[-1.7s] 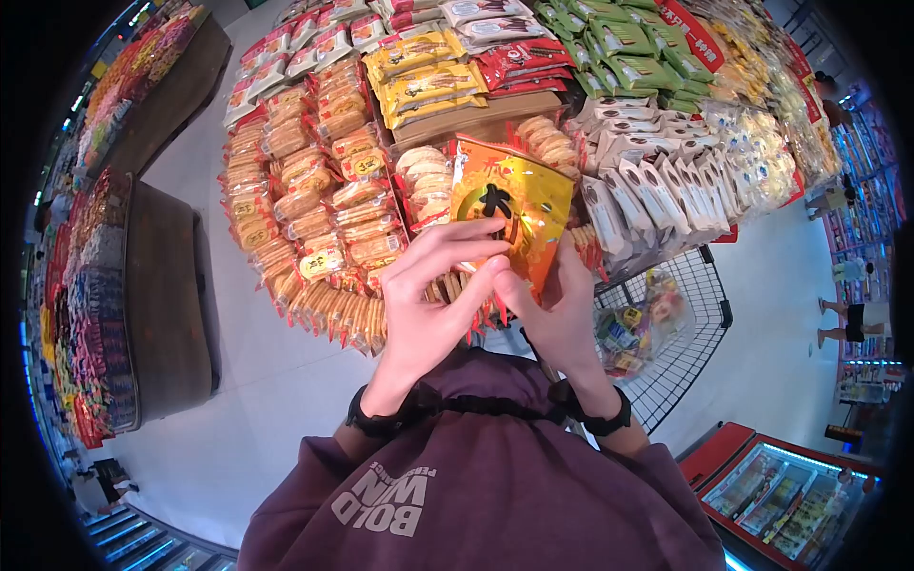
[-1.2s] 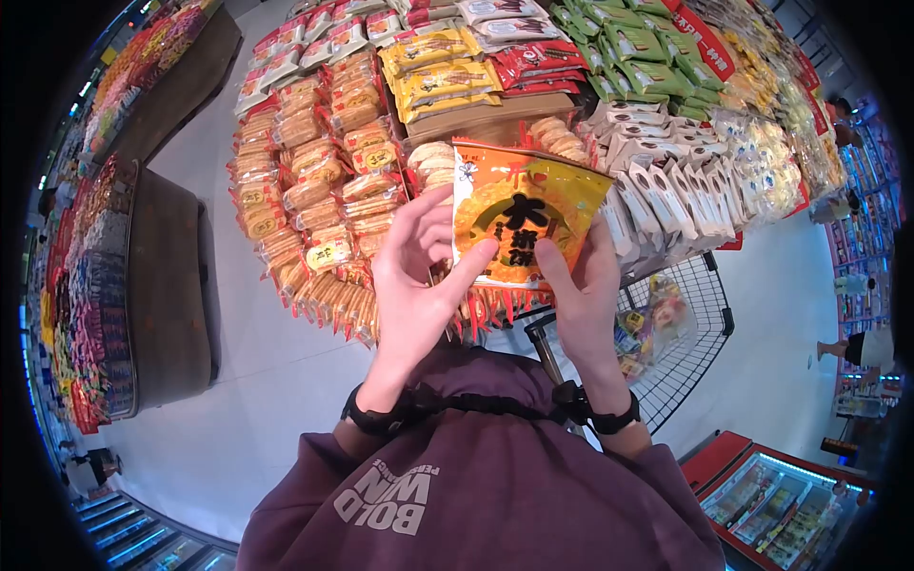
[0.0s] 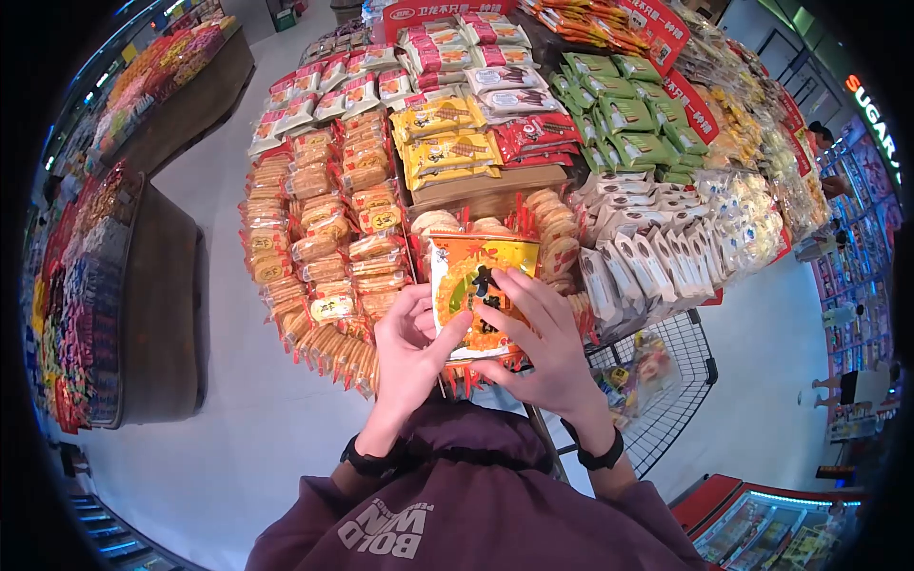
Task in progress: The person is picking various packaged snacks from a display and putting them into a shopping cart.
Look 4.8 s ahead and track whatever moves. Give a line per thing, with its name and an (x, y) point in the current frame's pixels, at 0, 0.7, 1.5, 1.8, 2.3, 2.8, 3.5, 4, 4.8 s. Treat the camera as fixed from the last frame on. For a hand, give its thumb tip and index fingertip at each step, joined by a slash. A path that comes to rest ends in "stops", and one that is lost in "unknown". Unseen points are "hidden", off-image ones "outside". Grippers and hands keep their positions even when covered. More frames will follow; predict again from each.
yellow-orange rice cracker bag: (483, 293) (545, 146) (564, 15) (555, 9) (555, 9) hidden hidden hidden hidden
black wire shopping cart: (643, 388) (643, 388) (643, 388) (643, 388) (643, 388) (618, 407) (597, 414) (571, 424) (582, 427)
left hand: (464, 318)/(451, 288) (405, 287)/(425, 288) (369, 242)/(386, 246) (387, 258)/(393, 252) (380, 324)/(382, 309) (414, 409)/(431, 408) (507, 460)/(515, 452) (489, 439)/(484, 428) (483, 429)/(481, 424)
right hand: (477, 367)/(480, 307) (583, 178)/(564, 148) (581, 29)/(576, 11) (594, 40)/(575, 14) (635, 360)/(625, 363) (554, 414)/(539, 436) (513, 426)/(523, 427) (458, 449)/(463, 442) (618, 415)/(625, 405)

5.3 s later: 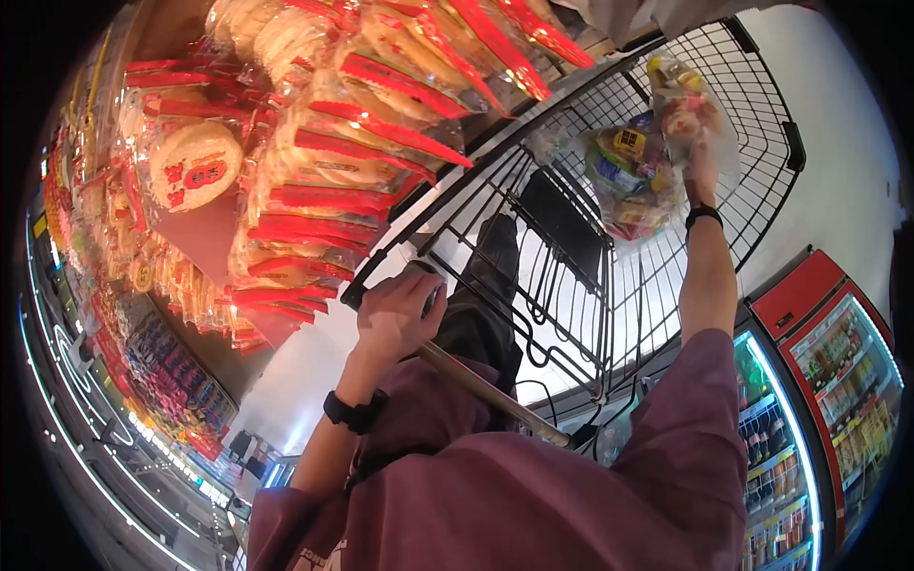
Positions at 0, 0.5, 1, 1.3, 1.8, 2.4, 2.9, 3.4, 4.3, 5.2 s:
green Franzzi biscuit packet: hidden hidden hidden (707, 182) (664, 307) (152, 426) (117, 453) (117, 432) (84, 409) hidden
black wire shopping cart: (628, 214) (620, 221) (619, 211) (626, 228) (614, 270) (460, 367) (460, 367) (460, 367) (577, 263) (710, 204)
left hand: (440, 288)/(438, 285) (437, 294)/(431, 288) (436, 287)/(432, 281) (441, 292)/(435, 284) (456, 327)/(451, 305) (171, 463)/(145, 417) (119, 457)/(112, 441) (116, 441)/(106, 421) (88, 420)/(90, 408) unknown
right hand: (690, 155)/(698, 133) (695, 166)/(698, 149) (689, 160)/(691, 146) (711, 197)/(724, 189) (690, 308)/(709, 275) (148, 444)/(121, 400) (112, 471)/(94, 449) (121, 465)/(106, 439) (428, 320)/(434, 298) (513, 271)/(524, 234)

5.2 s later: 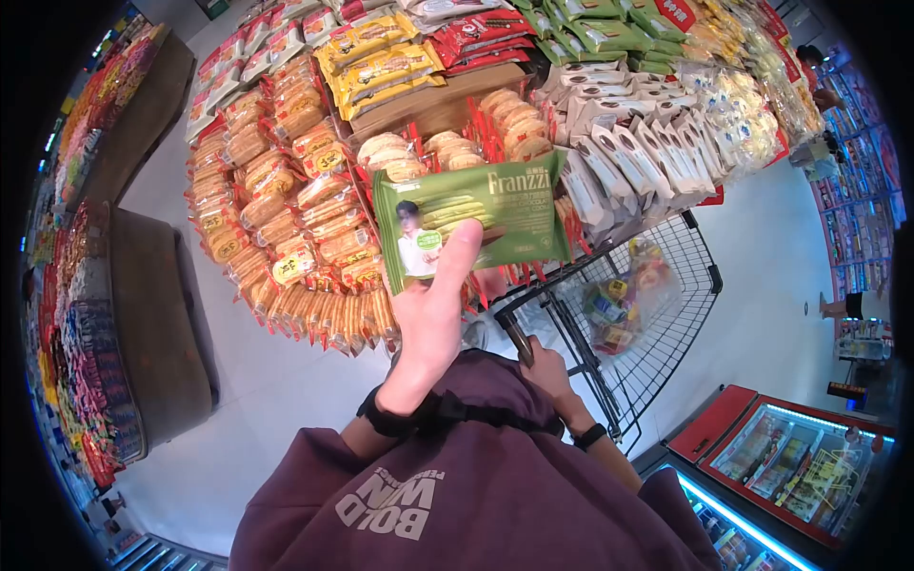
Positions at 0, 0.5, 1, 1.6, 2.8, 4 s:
green Franzzi biscuit packet: (470, 220) (476, 211) (381, 215) (316, 235) (328, 246) (602, 45)
black wire shopping cart: (628, 317) (645, 310) stops
left hand: (459, 227)/(475, 212) (467, 216)/(487, 221) (350, 219)/(398, 230) (273, 239)/(326, 239) (298, 246)/(312, 195) (410, 166)/(422, 160)
right hand: (520, 358)/(528, 339) (546, 339)/(555, 327) (550, 335)/(561, 322) (379, 258)/(395, 207) (369, 230)/(368, 188) (624, 75)/(596, 22)

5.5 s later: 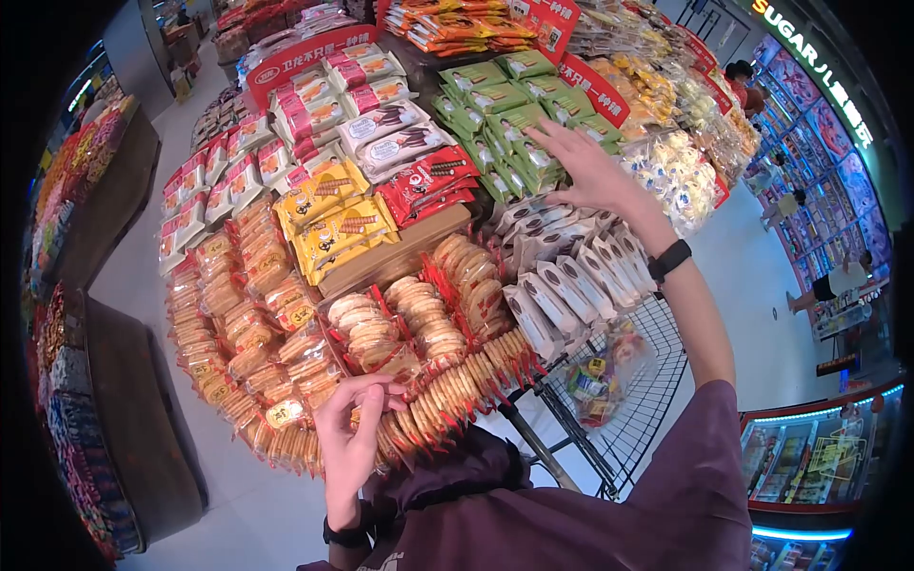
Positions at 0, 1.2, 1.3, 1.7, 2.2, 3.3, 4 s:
left hand: (378, 387)/(388, 380) (526, 183)/(533, 103) (527, 185)/(531, 104) (529, 173)/(524, 106) unknown
right hand: (547, 194)/(529, 129) (549, 184)/(531, 125) (548, 178)/(531, 126) (546, 167)/(531, 123) (561, 166)/(532, 123) (553, 162)/(533, 122) (543, 172)/(536, 111)

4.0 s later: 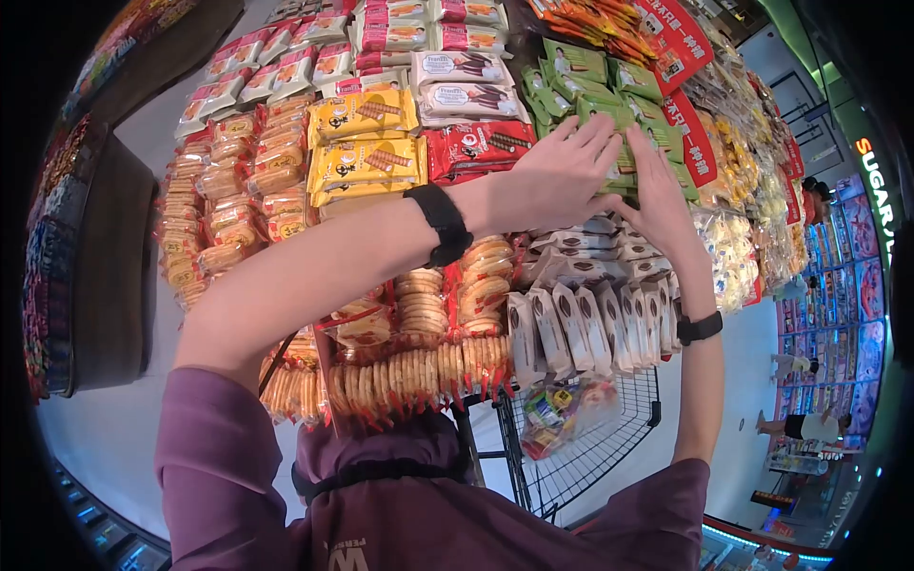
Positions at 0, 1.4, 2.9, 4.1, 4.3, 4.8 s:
green Franzzi biscuit packet: (617, 164) (574, 174) hidden hidden hidden hidden
black wire shopping cart: (571, 428) (548, 440) (500, 458) (442, 467) (432, 465) (426, 467)
left hand: (618, 196)/(617, 135) (424, 501)/(428, 497) (390, 486)/(391, 460) (314, 483)/(325, 452) (312, 480)/(320, 448) (315, 474)/(319, 448)
right hand: (608, 195)/(631, 129) (459, 452)/(473, 456) (372, 469)/(380, 465) (299, 468)/(304, 462) (303, 469)/(306, 461) (494, 460)/(499, 456)

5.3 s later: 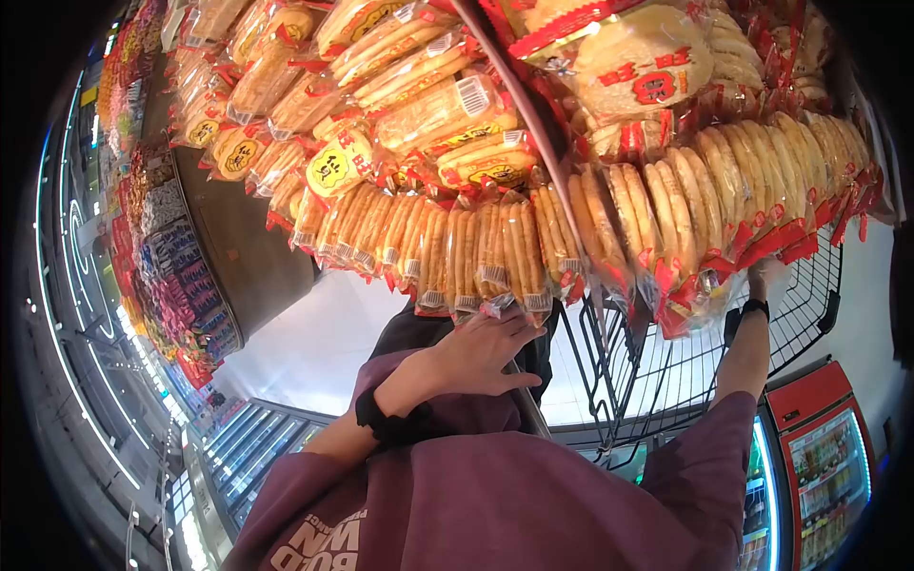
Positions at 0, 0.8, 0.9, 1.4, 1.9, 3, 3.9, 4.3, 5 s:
clear round rice cracker packet: hidden (726, 328) (709, 357) (299, 399) (200, 317) (229, 318) (233, 347) (232, 351) (235, 357)
black wire shopping cart: (685, 335) (706, 329) (699, 333) stops
left hand: (535, 381)/(536, 326) (519, 411)/(547, 345) (511, 444)/(549, 381) (286, 384)/(323, 348) (197, 342)/(208, 301) (181, 285)/(181, 239) (215, 364)/(203, 277) (216, 370)/(208, 305) (233, 351)/(204, 311)
right hand: (759, 245)/(763, 246) (720, 333)/(730, 333) (706, 360)/(720, 349) (264, 410)/(270, 337) (194, 342)/(201, 273) (252, 357)/(280, 315) (238, 384)/(260, 321) (255, 384)/(258, 336) (252, 388)/(243, 357)

